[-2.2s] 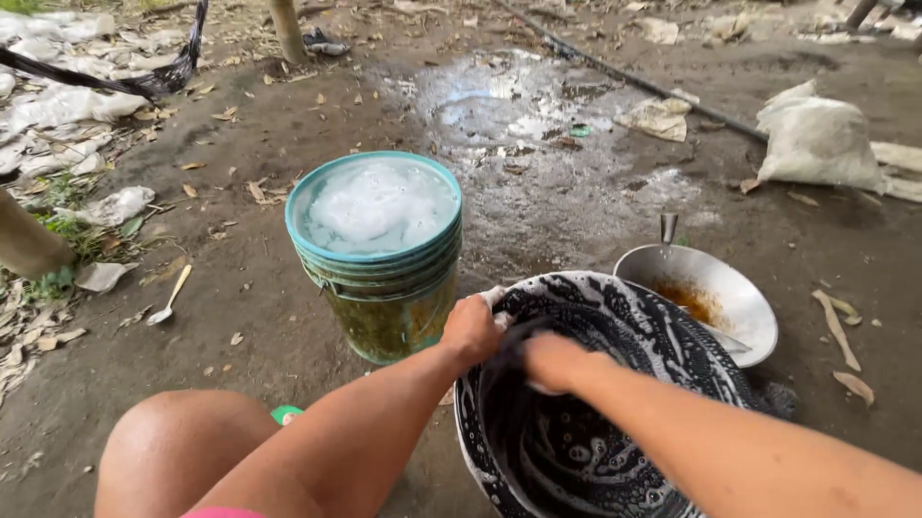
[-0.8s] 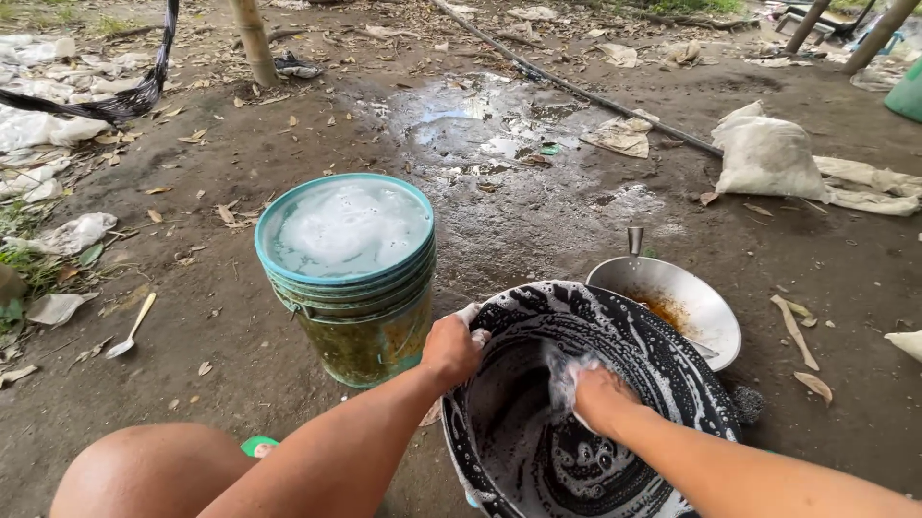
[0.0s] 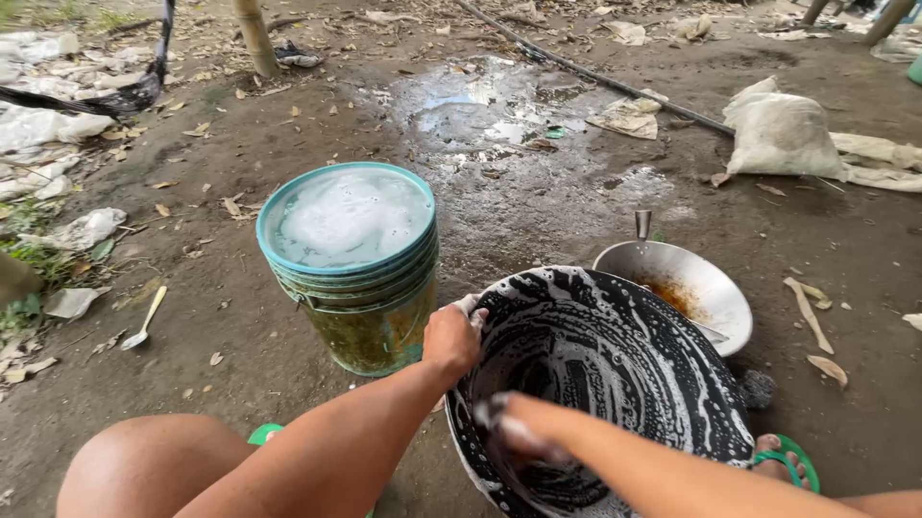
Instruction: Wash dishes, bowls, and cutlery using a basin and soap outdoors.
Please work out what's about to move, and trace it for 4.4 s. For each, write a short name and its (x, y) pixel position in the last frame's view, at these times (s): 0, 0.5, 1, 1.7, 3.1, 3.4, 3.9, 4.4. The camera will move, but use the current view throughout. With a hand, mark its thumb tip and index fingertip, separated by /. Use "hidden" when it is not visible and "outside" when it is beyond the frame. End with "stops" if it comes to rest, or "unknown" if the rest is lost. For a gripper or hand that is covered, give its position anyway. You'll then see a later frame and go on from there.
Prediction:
black plastic basin: (598, 391) (592, 400) (604, 397) (606, 416) (613, 403) (611, 410) (637, 311) (638, 283)
blue dishcloth: (497, 420) (508, 315) (512, 329) (660, 342) (537, 406) (597, 420) (828, 182) (670, 165)
left hand: (480, 313)/(481, 299) (481, 313)/(478, 318) (480, 285)/(481, 326) (496, 326)/(486, 301) (491, 322)/(484, 292) (620, 473)/(573, 441) (587, 308)/(572, 314) (623, 194)/(604, 230)
right hand: (486, 417)/(491, 432) (502, 306)/(495, 313) (502, 321)/(489, 317) (660, 366)/(662, 352) (563, 431)/(539, 407) (584, 406)/(588, 409) (855, 181)/(827, 166) (653, 193)/(656, 173)

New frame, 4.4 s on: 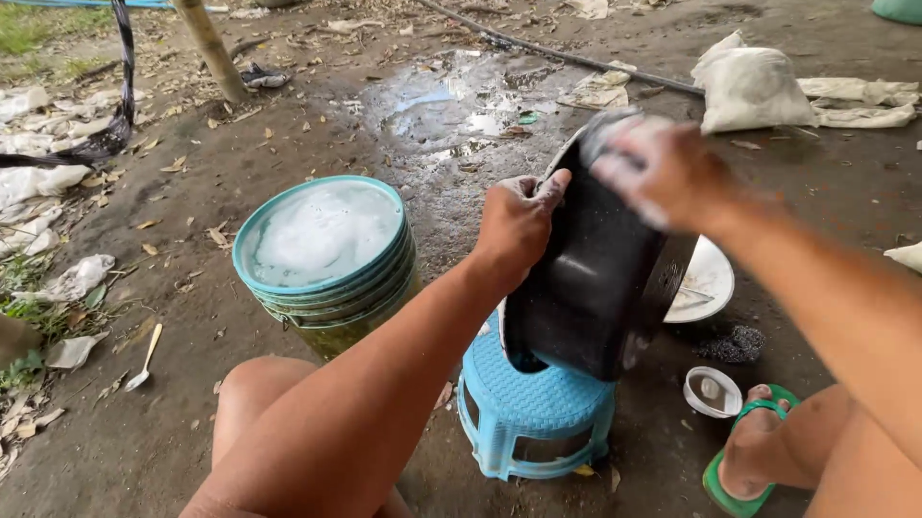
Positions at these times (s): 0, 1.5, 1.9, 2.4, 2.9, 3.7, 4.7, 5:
black plastic basin: (598, 259) (478, 194) (537, 177) (594, 260) (580, 157) (537, 93) outside outside
blue dishcloth: (612, 137) (552, 227) (535, 217) (646, 136) (643, 169) (637, 231) (702, 209) (714, 214)
left hand: (568, 173)/(557, 211) (421, 229)/(437, 238) (491, 145)/(501, 207) (531, 193)/(537, 217) (421, 146)/(453, 148) (531, 216)/(539, 201) outside outside
right hand: (600, 167)/(602, 147) (544, 313)/(540, 235) (518, 304)/(512, 238) (670, 117)/(661, 144) (801, 59)/(657, 107) (651, 168)/(610, 185) (704, 162)/(698, 176) (708, 176)/(701, 190)

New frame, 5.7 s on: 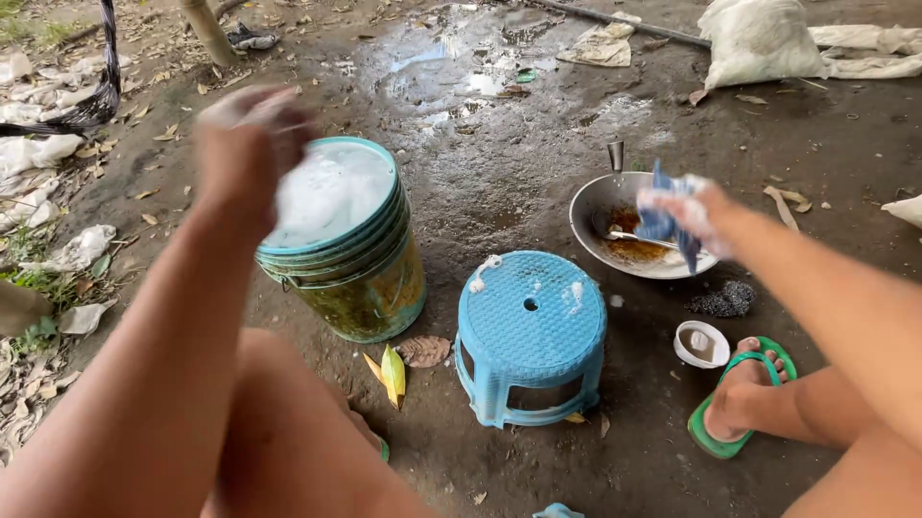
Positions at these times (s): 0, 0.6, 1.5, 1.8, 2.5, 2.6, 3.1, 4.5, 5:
blue dishcloth: (666, 213) (665, 287) (635, 254) (635, 319) (669, 301) (663, 285) (607, 250) (621, 92) (618, 99)
metal wok: (637, 226) (637, 226) (636, 182) (640, 224) (644, 256) stops
metal ladle: (641, 239) (641, 239) (641, 239) (641, 239) (577, 173) (543, 131) (484, 157) (577, 141) (574, 136)
left hand: (290, 106)/(300, 100) (491, 294)/(485, 273) (488, 287)/(473, 276) (491, 286)/(476, 274) (500, 284)/(491, 267) (508, 278)/(499, 261) (469, 138)/(494, 152) (585, 166)/(582, 171) (587, 171)/(593, 182)
right hand: (651, 207)/(649, 213) (661, 288)/(667, 283) (649, 255)/(652, 257) (641, 306)/(641, 301) (641, 291)/(651, 301) (632, 266)/(635, 278) (568, 226)/(562, 242) (549, 76)/(572, 63) (588, 62)/(586, 84)

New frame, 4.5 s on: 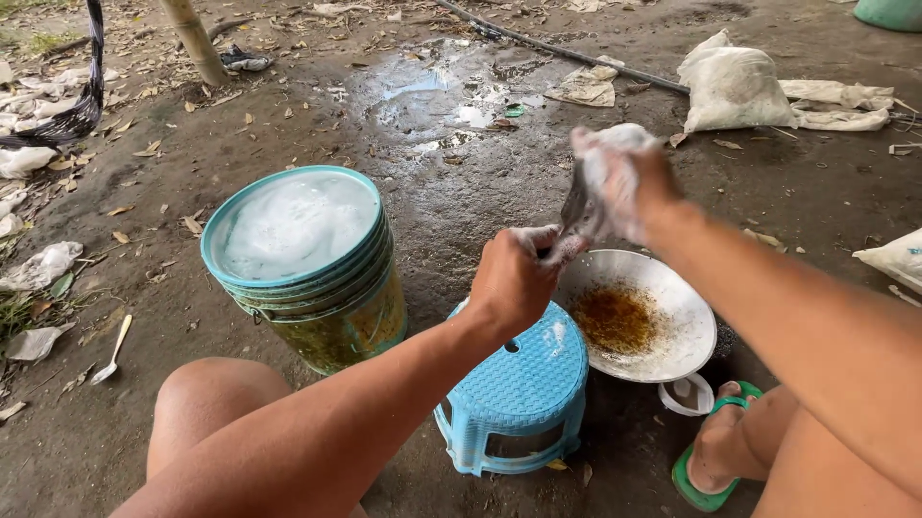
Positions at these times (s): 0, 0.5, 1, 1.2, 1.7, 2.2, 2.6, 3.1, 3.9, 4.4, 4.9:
blue dishcloth: (612, 165) (610, 169) (640, 161) (665, 155) (558, 199) (565, 200) (607, 195) (522, 369) (515, 395) stops
metal ladle: (572, 219) (569, 216) (562, 281) (566, 250) (520, 289) (516, 294) (525, 272) (488, 280) (528, 239) (494, 277) (434, 386)
steel wool scourer: (723, 342) (723, 342) (723, 342) (723, 342) (723, 342) (723, 342) (723, 342) (723, 342) (710, 295) (702, 267) (506, 401)
left hand: (578, 236)/(575, 238) (580, 239)/(586, 249) (584, 244)/(594, 290) (565, 272)/(557, 295) (560, 268)/(553, 285) (546, 251)/(562, 265) (533, 251)/(554, 265) (484, 280)/(489, 285) (499, 310)/(502, 317) (454, 361)/(451, 373) (440, 393)/(430, 403)
right hand: (543, 150)/(565, 136) (580, 137)/(578, 155) (638, 103)/(623, 159) (647, 110)/(626, 146) (540, 205)/(546, 204) (538, 206)/(544, 196) (616, 147)/(604, 167) (518, 337)/(513, 333) (739, 351)/(741, 362) (693, 302)/(706, 300) (511, 410)/(507, 382)

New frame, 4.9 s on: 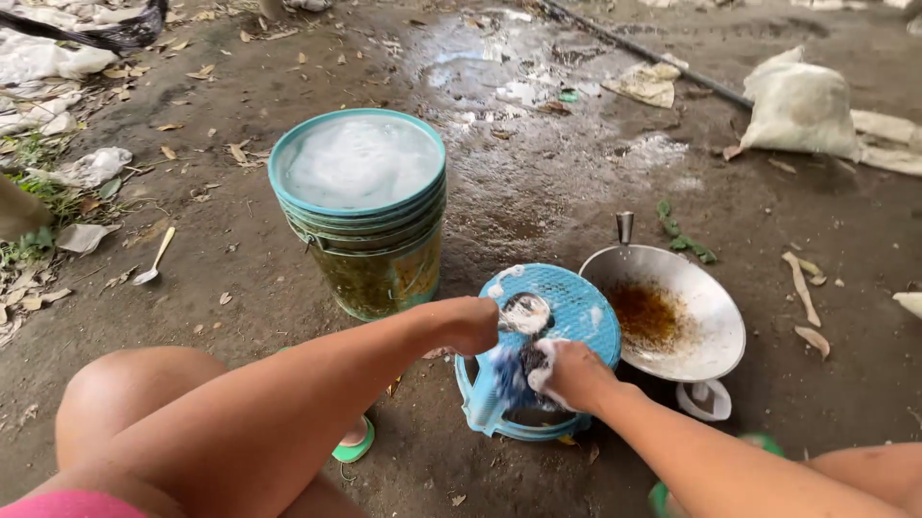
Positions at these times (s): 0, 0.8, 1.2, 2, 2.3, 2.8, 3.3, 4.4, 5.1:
blue dishcloth: (507, 374) (507, 374) (507, 374) (492, 466) (615, 469) (708, 390) stops
metal ladle: (516, 315) (525, 318) (517, 294) (511, 258) (516, 259) (520, 313) (529, 335) (535, 324) (582, 240)
steel wool scourer: (534, 363) (546, 315) (551, 304) (532, 501) (666, 507) (764, 391) (541, 309) (562, 316) (627, 230)
left hand: (479, 343)/(467, 351) (481, 329)/(481, 330) (479, 306)/(487, 305) (471, 282)/(472, 282) (469, 285)/(465, 289) (476, 310)/(475, 311) (500, 348)/(496, 352) (500, 343)/(503, 342) (555, 287)/(554, 286)
right hand: (539, 372)/(538, 346) (550, 327)/(554, 322) (557, 305)/(562, 292) (514, 498)/(507, 472) (670, 495)/(632, 492) (764, 416)/(771, 402) (548, 352)/(537, 321) (573, 345)/(565, 330) (606, 248)/(623, 231)

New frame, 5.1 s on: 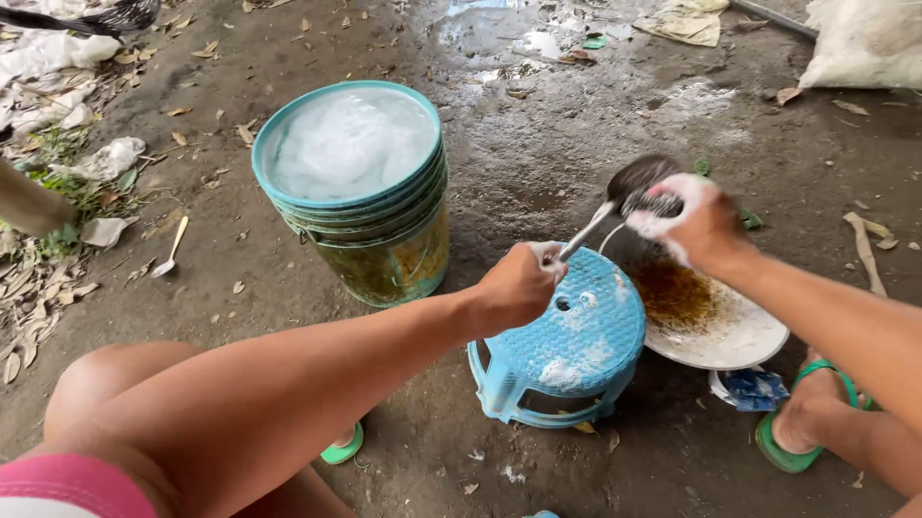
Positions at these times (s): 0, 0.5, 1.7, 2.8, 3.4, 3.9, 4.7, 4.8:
metal ladle: (602, 216) (659, 214) (595, 243) (594, 259) (600, 264) (618, 247) (621, 230) (603, 249)
steel wool scourer: (655, 204) (721, 157) (611, 194) (611, 207) (625, 208) (641, 187) (658, 157) (625, 191)
left hand: (571, 270)/(571, 267) (647, 229)/(657, 252) (610, 252)/(610, 260) (610, 249)/(596, 268) (619, 264)/(601, 272) (627, 264)/(608, 272) stops
right hand: (631, 222)/(652, 201) (740, 117)/(735, 100) (592, 187)/(610, 135) (589, 201)/(600, 173) (606, 189)/(609, 188) (605, 197)/(612, 182) (598, 179)/(613, 177) (590, 187)/(606, 186)

